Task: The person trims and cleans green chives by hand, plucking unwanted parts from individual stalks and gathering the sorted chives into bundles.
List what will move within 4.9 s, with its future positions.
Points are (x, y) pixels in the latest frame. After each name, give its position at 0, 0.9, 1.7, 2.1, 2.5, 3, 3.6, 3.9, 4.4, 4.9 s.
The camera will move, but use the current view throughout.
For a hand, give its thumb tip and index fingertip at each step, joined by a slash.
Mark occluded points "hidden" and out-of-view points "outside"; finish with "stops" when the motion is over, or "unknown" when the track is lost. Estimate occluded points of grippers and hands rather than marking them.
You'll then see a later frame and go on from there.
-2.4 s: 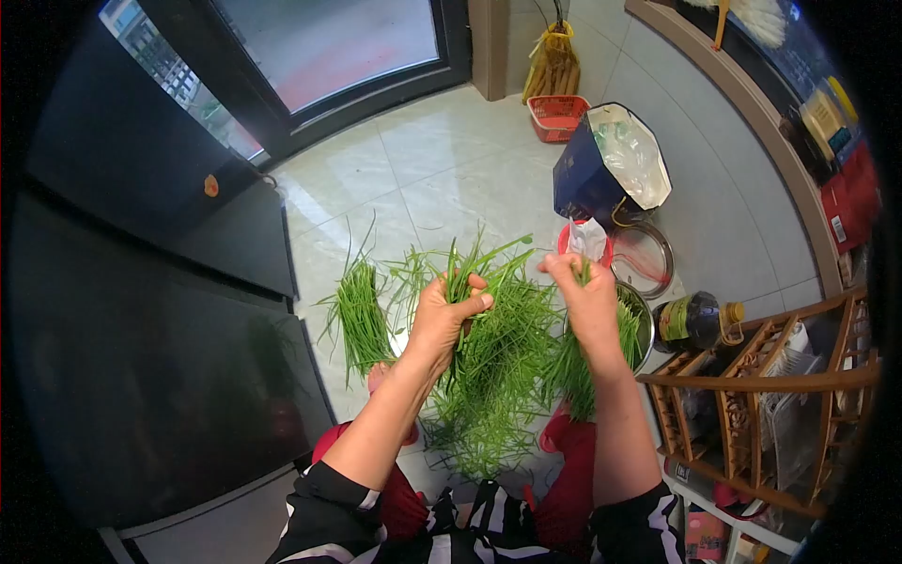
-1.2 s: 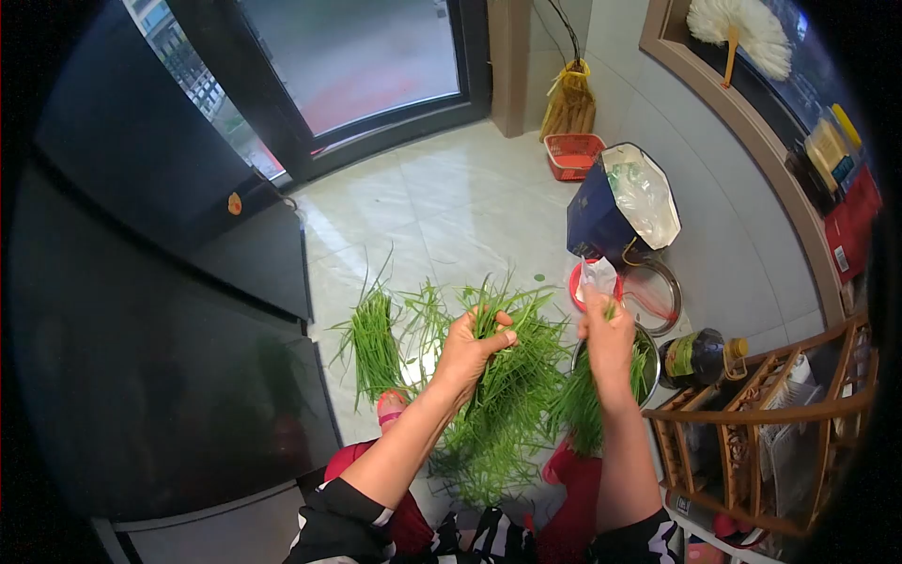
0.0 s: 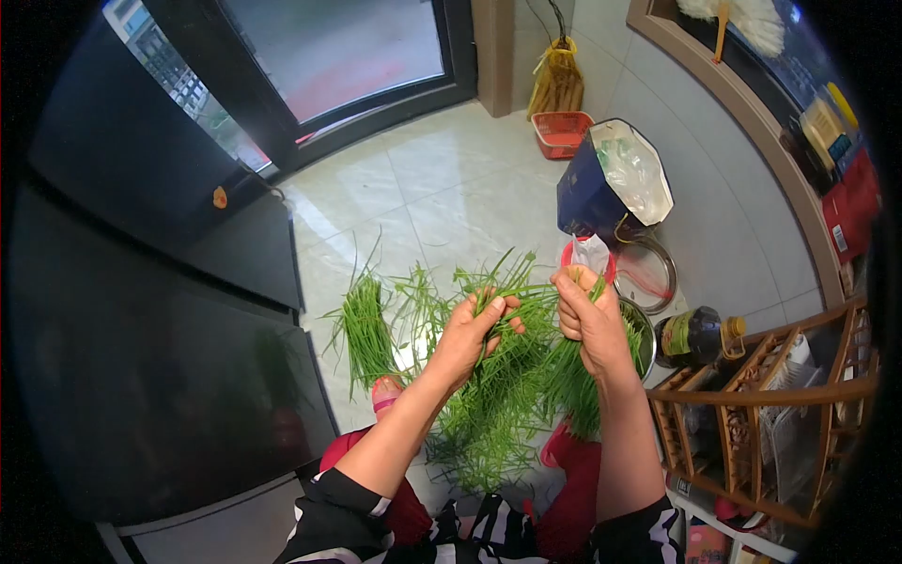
loose handful of green chives: (486, 303) (456, 300) (481, 310) (481, 309) (484, 311) (474, 297) (405, 279) (418, 281) (435, 287) (465, 296)
aligned bundle of green chives: (578, 352) (594, 336) (566, 350) (557, 352) (558, 354) (551, 365) (567, 365) (571, 365) (567, 371) (548, 360)
left hand: (503, 297)/(512, 304) (467, 296)/(475, 297) (513, 325)/(506, 311) (509, 321)/(503, 320) (514, 325)/(505, 319) (495, 301)/(491, 303) (422, 268)/(419, 281) (438, 277)/(434, 280) (424, 264)/(448, 281) (466, 286)/(478, 314)
right hand: (567, 276)/(557, 287) (623, 255)/(617, 263) (538, 280)/(532, 289) (525, 287)/(518, 295) (526, 287)/(518, 294) (503, 315)/(511, 317) (528, 317)/(531, 327) (541, 310)/(543, 321) (524, 329)/(528, 337) (532, 288)/(518, 294)

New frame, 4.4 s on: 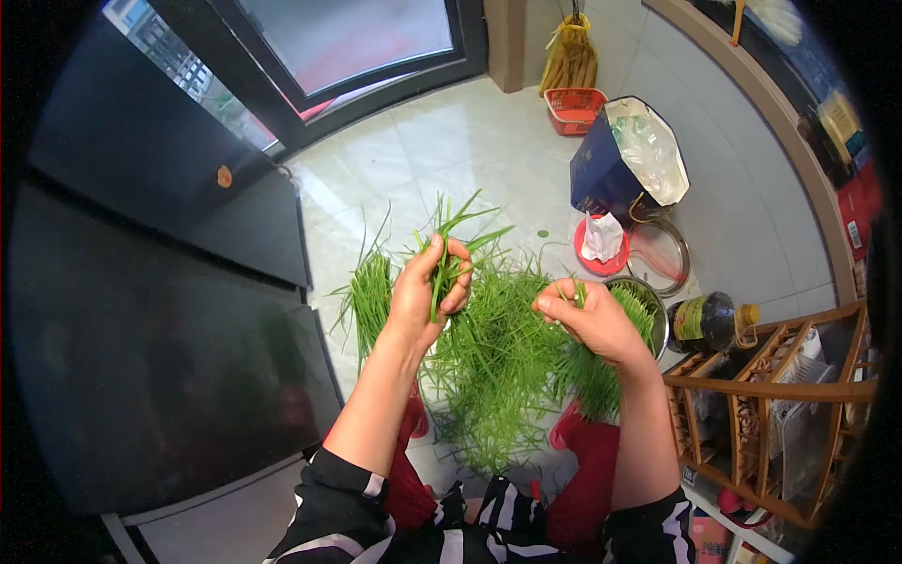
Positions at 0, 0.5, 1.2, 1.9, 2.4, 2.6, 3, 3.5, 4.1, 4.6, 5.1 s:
loose handful of green chives: (445, 261) (478, 271) (415, 264) (460, 256) (481, 264) (480, 265) (501, 295) (408, 271) (465, 269) (486, 287) (483, 289)
aligned bundle of green chives: (584, 352) (563, 341) (599, 328) (580, 347) (564, 364) (573, 346) (554, 340) (615, 316) (598, 327) (578, 332) (579, 335)
left hand: (434, 237)/(459, 255) (479, 261)/(491, 290) (402, 232)/(425, 246) (486, 264)/(486, 258) (501, 269)/(503, 275) (498, 265)/(504, 276) (525, 290)/(533, 283) (413, 251)/(421, 251) (493, 275)/(489, 274) (517, 296)/(514, 287) (509, 296)/(508, 292)
right hand: (539, 307)/(543, 316) (548, 264)/(532, 270) (620, 239)/(601, 234) (536, 275)/(530, 287) (509, 305)/(511, 316) (545, 272)/(538, 293) (516, 284)/(512, 281) (658, 234)/(656, 256) (579, 248)/(578, 260) (534, 268)/(538, 275) (562, 254)/(565, 262)

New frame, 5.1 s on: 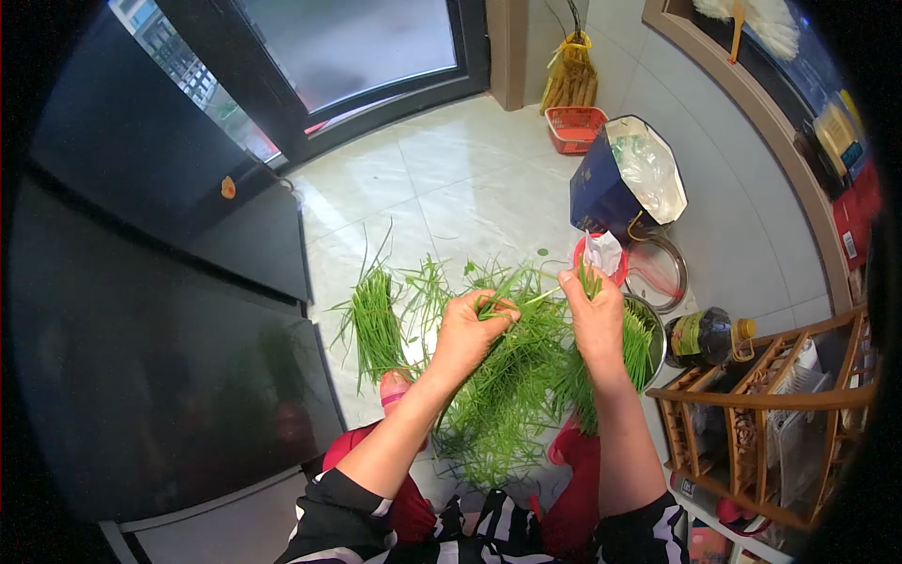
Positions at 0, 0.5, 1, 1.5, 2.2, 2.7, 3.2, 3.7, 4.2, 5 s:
loose handful of green chives: (488, 309) (476, 304) (459, 299) (450, 299) (432, 277) (466, 298) hidden hidden hidden hidden
aligned bundle of green chives: (581, 352) (575, 352) (585, 347) (551, 375) (569, 360) (582, 365) (576, 373) (577, 371) (570, 364) (586, 336)
left hand: (513, 315)/(512, 312) (503, 306)/(498, 301) (443, 265)/(480, 279) (432, 264)/(458, 267) (431, 269)/(435, 251) (473, 278)/(481, 274) (482, 281)/(480, 283) (452, 270)/(458, 276) (501, 299)/(504, 304) outside
right hand: (565, 275)/(568, 283) (545, 282)/(543, 284) (590, 265)/(578, 293) (488, 351)/(492, 347) (534, 314)/(524, 321) (539, 318)/(532, 321) (527, 328)/(539, 338) (541, 319)/(545, 332) (534, 296)/(540, 303) (611, 259)/(598, 271)

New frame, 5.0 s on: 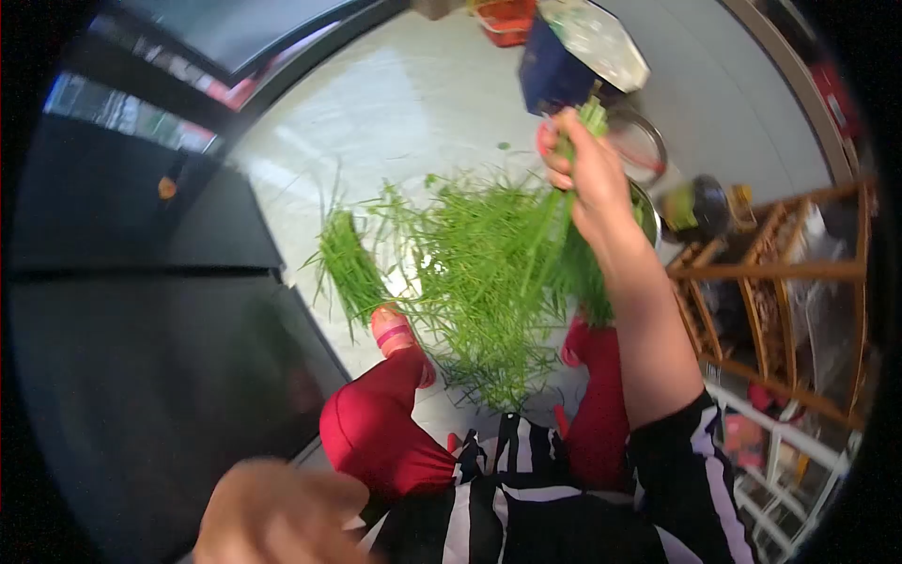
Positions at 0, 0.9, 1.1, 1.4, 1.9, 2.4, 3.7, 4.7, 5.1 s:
aligned bundle of green chives: (560, 209) (670, 310) (703, 348) (672, 513) outside outside (603, 531) outside (606, 527)

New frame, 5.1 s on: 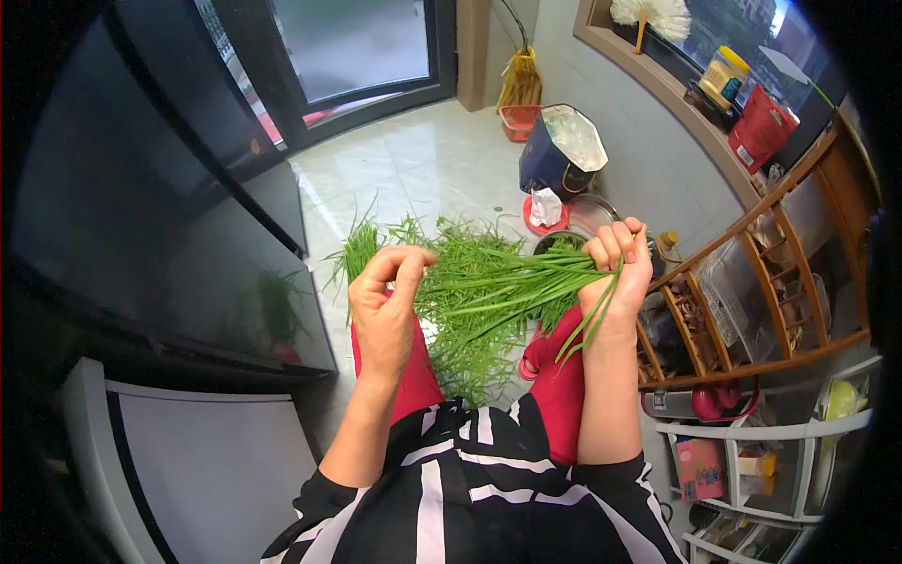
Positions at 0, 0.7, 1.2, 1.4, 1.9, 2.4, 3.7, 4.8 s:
left hand: (422, 259)/(431, 262) (520, 320)/(500, 320) (482, 286)/(485, 302) (456, 293)/(459, 302) (465, 299)/(463, 292) (477, 289)/(475, 280) (498, 317)/(497, 325) (500, 309)/(466, 259)
right hand: (643, 221)/(636, 227) (641, 221)/(631, 224) (641, 223)/(631, 226) (656, 225)/(646, 226) (652, 224)/(645, 230) (651, 223)/(642, 228) (640, 233)/(628, 233) (581, 214)/(557, 230)

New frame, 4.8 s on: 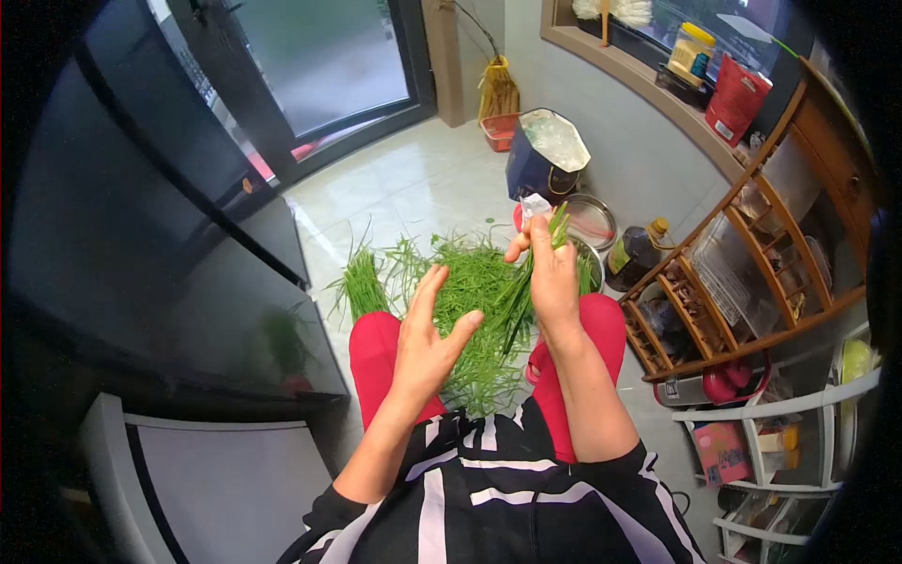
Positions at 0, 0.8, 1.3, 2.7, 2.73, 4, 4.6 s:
aligned bundle of green chives: (527, 282) (451, 319) (424, 318) (407, 306) (407, 306) (388, 298) (410, 303)
left hand: (478, 317)/(443, 273) (422, 290)/(431, 284) (365, 290)/(375, 283) (371, 291)/(379, 281) (371, 291)/(379, 281) (320, 293)/(325, 288) (344, 289)/(350, 285)
right hand: (543, 216)/(525, 234) (453, 252)/(442, 250) (505, 285)/(500, 293) (445, 331)/(453, 324) (445, 331)/(453, 325) (466, 369)/(470, 364) (438, 337)/(445, 327)

